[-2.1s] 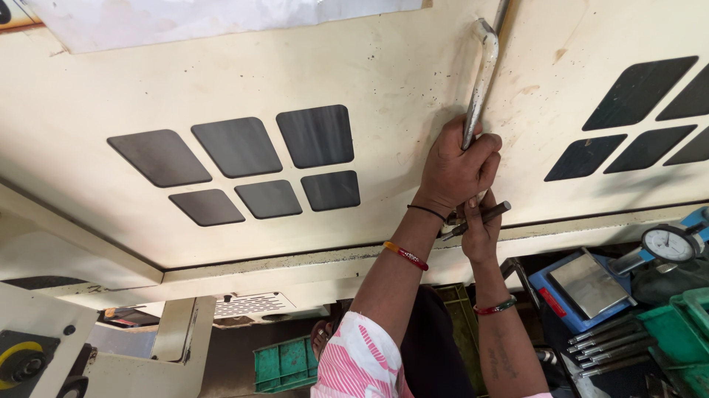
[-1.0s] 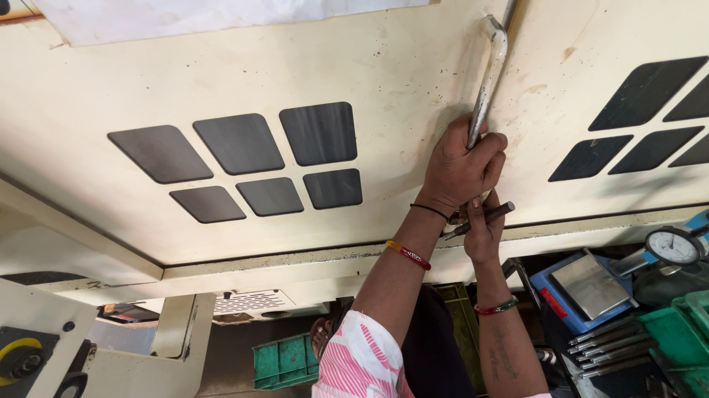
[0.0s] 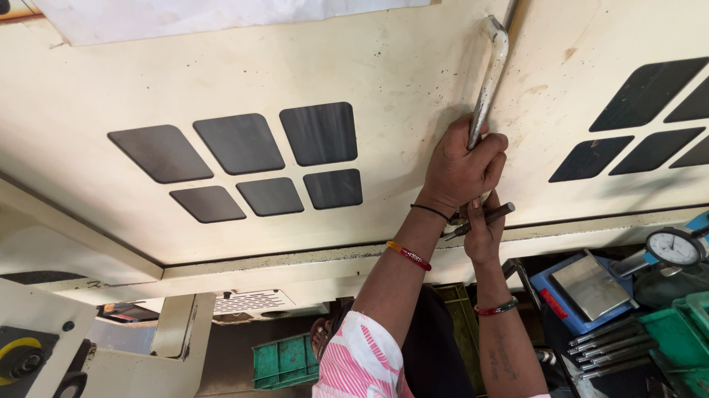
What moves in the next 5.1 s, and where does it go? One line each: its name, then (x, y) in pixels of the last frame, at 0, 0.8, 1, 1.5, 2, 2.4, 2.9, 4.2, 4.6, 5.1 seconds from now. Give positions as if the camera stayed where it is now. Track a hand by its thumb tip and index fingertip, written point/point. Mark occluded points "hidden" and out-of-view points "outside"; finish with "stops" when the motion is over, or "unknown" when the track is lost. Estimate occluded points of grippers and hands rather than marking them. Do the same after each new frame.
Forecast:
left hand: (498, 150)/(502, 145) (495, 150)/(499, 145) (497, 149)/(500, 144) (496, 150)/(500, 144) (496, 150)/(500, 145) (495, 150)/(498, 145) (494, 150)/(497, 145) (495, 152)/(501, 147) (497, 153)/(503, 148) (501, 134)/(494, 112)

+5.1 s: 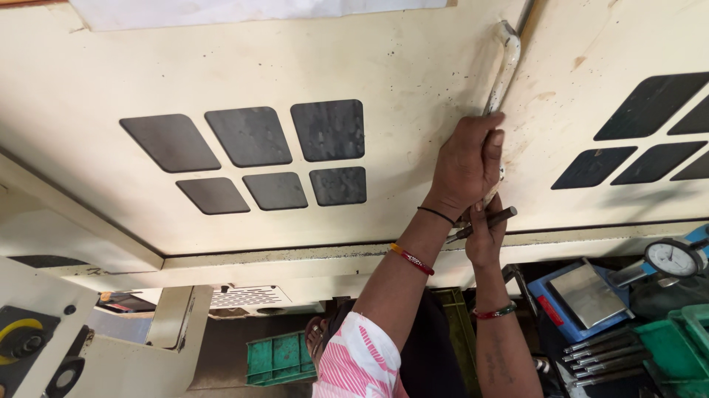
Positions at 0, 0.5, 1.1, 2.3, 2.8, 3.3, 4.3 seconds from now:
left hand: (500, 135)/(494, 113) (495, 136)/(482, 102) (493, 137)/(481, 102) (632, 31)/(607, 21) unknown

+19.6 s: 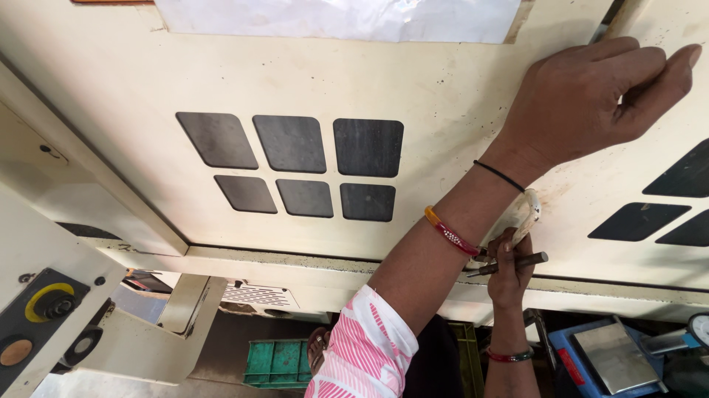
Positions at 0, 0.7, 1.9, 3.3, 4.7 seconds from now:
left hand: (705, 60)/(641, 96) (703, 60)/(644, 93) (697, 46)/(640, 82) (700, 49)/(638, 83) (699, 64)/(633, 86)

